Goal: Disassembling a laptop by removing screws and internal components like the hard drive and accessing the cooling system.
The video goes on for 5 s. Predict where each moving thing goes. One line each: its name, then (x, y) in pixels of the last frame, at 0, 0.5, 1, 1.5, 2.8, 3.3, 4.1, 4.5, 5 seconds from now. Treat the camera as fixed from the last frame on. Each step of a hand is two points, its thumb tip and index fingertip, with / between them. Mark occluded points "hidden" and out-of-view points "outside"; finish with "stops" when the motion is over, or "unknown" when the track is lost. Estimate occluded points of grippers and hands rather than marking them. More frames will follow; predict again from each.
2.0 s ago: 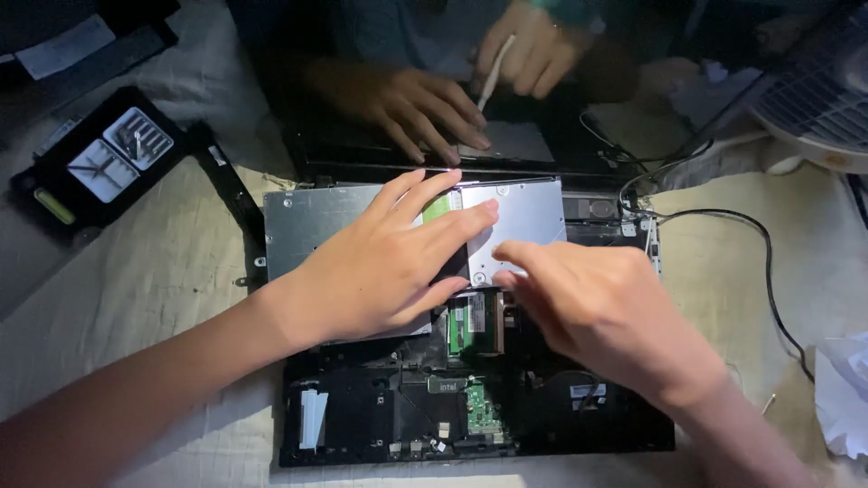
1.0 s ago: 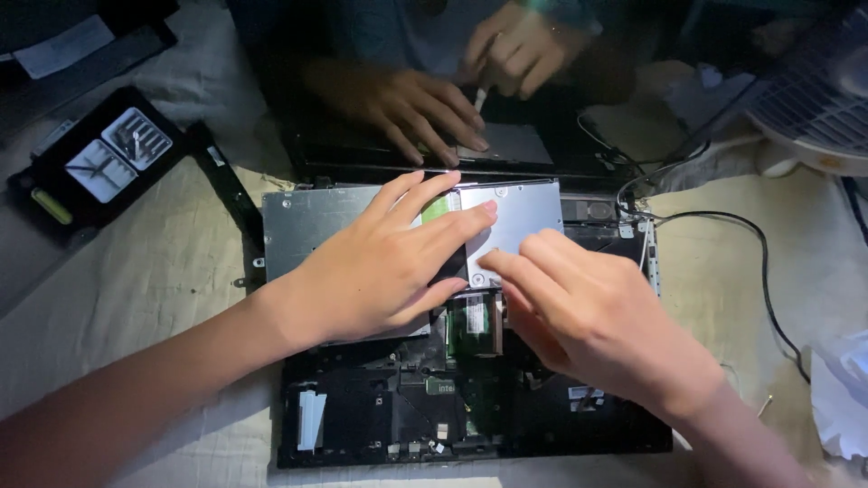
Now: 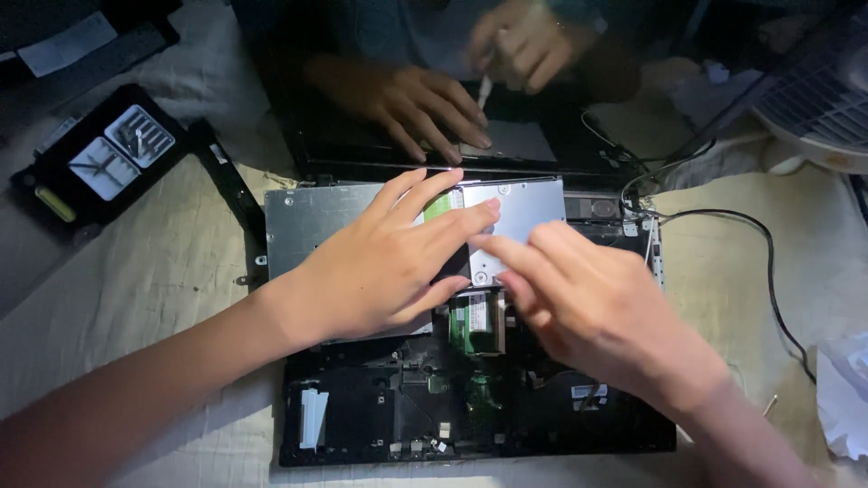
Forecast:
right hand: (511, 272)/(478, 236) (498, 274)/(500, 249) (523, 273)/(506, 265) (506, 274)/(499, 263) (484, 284)/(493, 253) (500, 266)/(491, 243) (493, 279)/(496, 263) (502, 265)/(488, 246) (503, 266)/(497, 248)

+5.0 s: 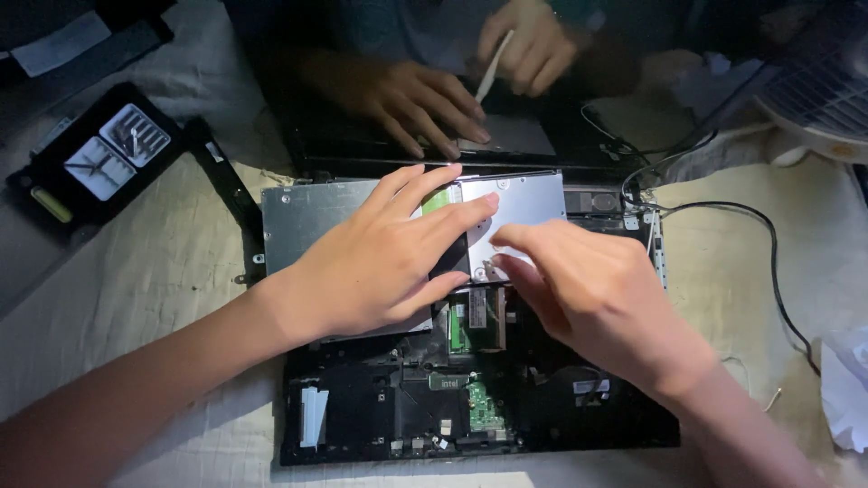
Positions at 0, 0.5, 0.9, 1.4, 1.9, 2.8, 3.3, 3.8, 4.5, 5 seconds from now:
small white screwdriver: (505, 260) (515, 258) (525, 227) (479, 192) (484, 213) (488, 215) (495, 208) (506, 196) (541, 157) (532, 161)
left hand: (467, 281)/(489, 208) (469, 280)/(493, 210) (471, 282)/(495, 207) (459, 283)/(474, 214) (460, 273)/(468, 212) (459, 270)/(460, 221) (460, 271)/(483, 197) (459, 239)/(480, 174) (454, 239)/(478, 186) (470, 267)/(501, 216)
right hand: (504, 262)/(498, 244) (498, 264)/(504, 257) (515, 242)/(503, 209) (478, 203)/(478, 188) (495, 231)/(455, 174) (503, 224)/(479, 199) (492, 212)/(521, 219) (511, 220)/(497, 193) (532, 164)/(533, 152) (534, 170)/(531, 159)

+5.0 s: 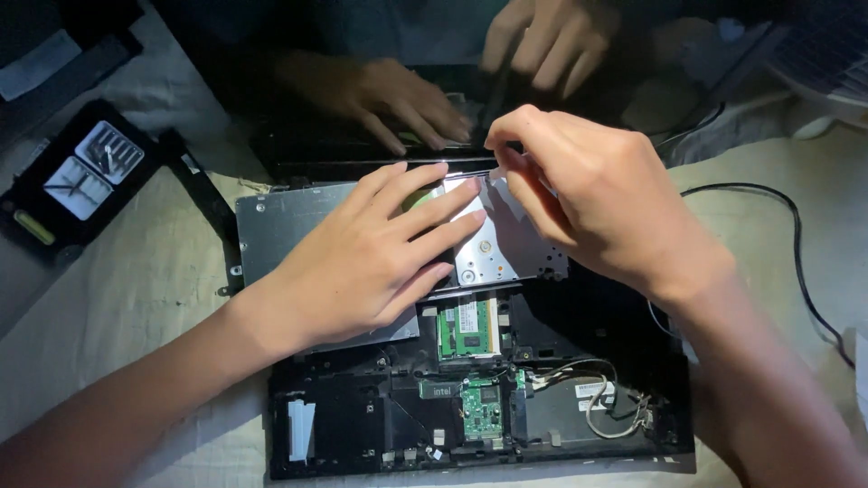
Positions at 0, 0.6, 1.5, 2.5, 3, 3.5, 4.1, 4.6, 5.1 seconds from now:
small white screwdriver: (507, 155) (506, 160) (490, 154) (480, 156) (494, 181) (520, 157) (504, 163) stops
left hand: (451, 271)/(480, 214) (449, 264)/(475, 217) (450, 269)/(474, 223) (452, 268)/(469, 229) (477, 204)/(488, 174) (499, 186)/(492, 179) (497, 179)/(492, 177) (493, 174)/(491, 171) (492, 175)/(502, 167)
right hand: (510, 164)/(505, 152) (513, 164)/(505, 151) (496, 150)/(469, 137) (496, 196)/(463, 140) (471, 192)/(471, 136) (510, 150)/(591, 153) (507, 138)/(553, 152) (509, 129)/(561, 152) (501, 146)/(550, 170)

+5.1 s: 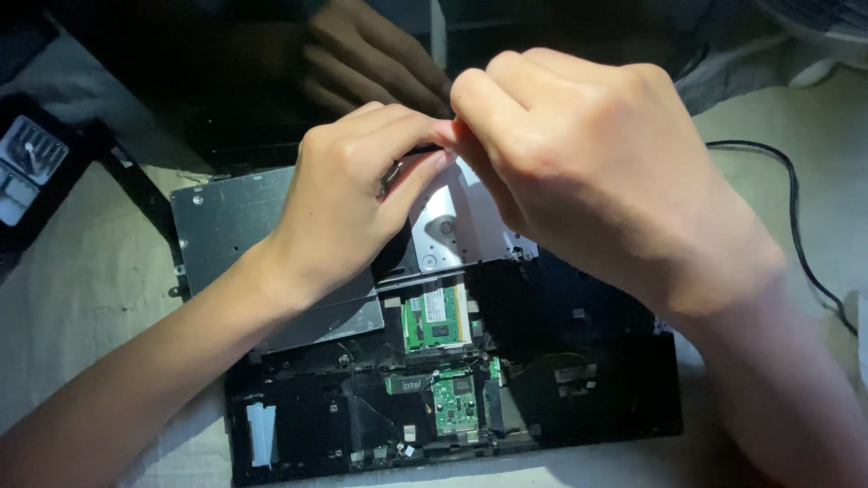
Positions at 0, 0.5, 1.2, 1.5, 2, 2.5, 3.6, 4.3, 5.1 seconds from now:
small white screwdriver: (454, 138) (459, 135) (470, 120) (474, 124) (469, 128) (463, 124) (462, 136) (462, 132) (454, 136)
right hand: (451, 114)/(509, 140) (532, 113)/(492, 145) (524, 108)/(507, 132) (532, 97)/(500, 112) (509, 110)/(511, 130) (499, 87)/(493, 114) (480, 103)/(530, 127) (481, 98)/(499, 128) (494, 120)/(500, 151)

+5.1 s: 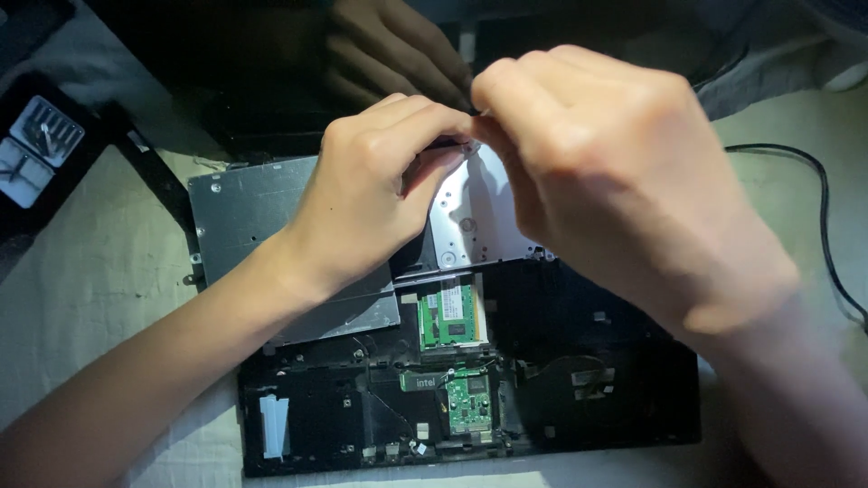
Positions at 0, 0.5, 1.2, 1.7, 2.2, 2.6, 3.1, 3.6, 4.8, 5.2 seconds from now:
small white screwdriver: (479, 129) (485, 132) (449, 127) (477, 103) (430, 162) (485, 132) (495, 119) (479, 123) (499, 135) (500, 125)
left hand: (456, 145)/(480, 140) (464, 143)/(485, 128) (419, 135)/(438, 136) (444, 145)/(469, 118) (423, 129)/(442, 148) (469, 142)/(477, 141) (492, 151)/(506, 100) (474, 137)/(488, 147) (488, 136)/(495, 138) (495, 140)/(504, 128)
right hand: (521, 113)/(527, 146) (537, 108)/(514, 124) (464, 129)/(456, 110) (498, 120)/(489, 97) (410, 134)/(474, 124) (545, 114)/(514, 140) (544, 81)/(563, 109) (484, 83)/(508, 108) (530, 118)/(526, 121) (548, 117)/(522, 135)

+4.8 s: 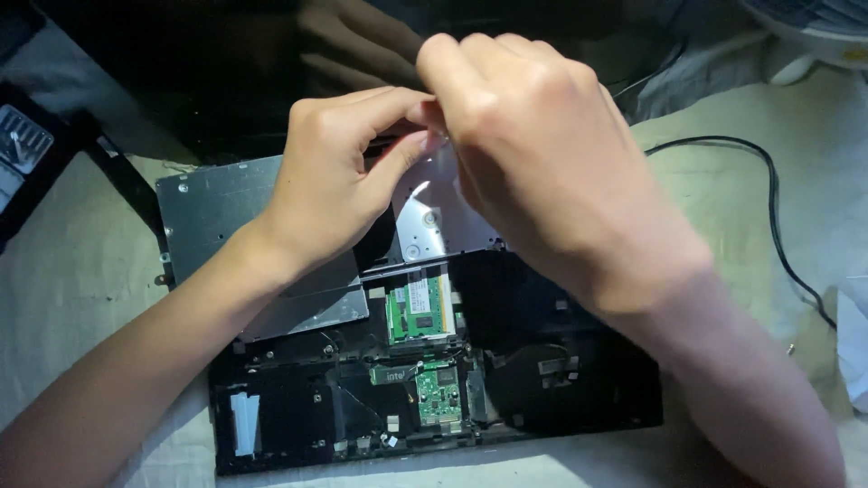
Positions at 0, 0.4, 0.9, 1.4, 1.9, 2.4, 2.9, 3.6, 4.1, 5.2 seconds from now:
small white screwdriver: (442, 129) (442, 120) (442, 108) (456, 109) (444, 101) (438, 129) (277, 296) (280, 289) (278, 291) (287, 296)
left hand: (437, 132)/(443, 133) (442, 135)/(450, 123) (436, 131)/(447, 113) (429, 143)/(446, 123) (432, 132)/(447, 123) (311, 127)/(253, 26) (183, 267)/(178, 230) (159, 251)/(162, 218) (157, 248)/(167, 217) (52, 219)/(95, 182)
right hand: (470, 112)/(465, 115) (488, 111)/(462, 128) (490, 114)/(457, 111) (410, 121)/(452, 84) (436, 82)/(442, 106) (435, 102)/(471, 105) (276, 306)/(302, 304) (290, 300)/(307, 292) (260, 299)/(320, 320) (292, 308)/(291, 290)

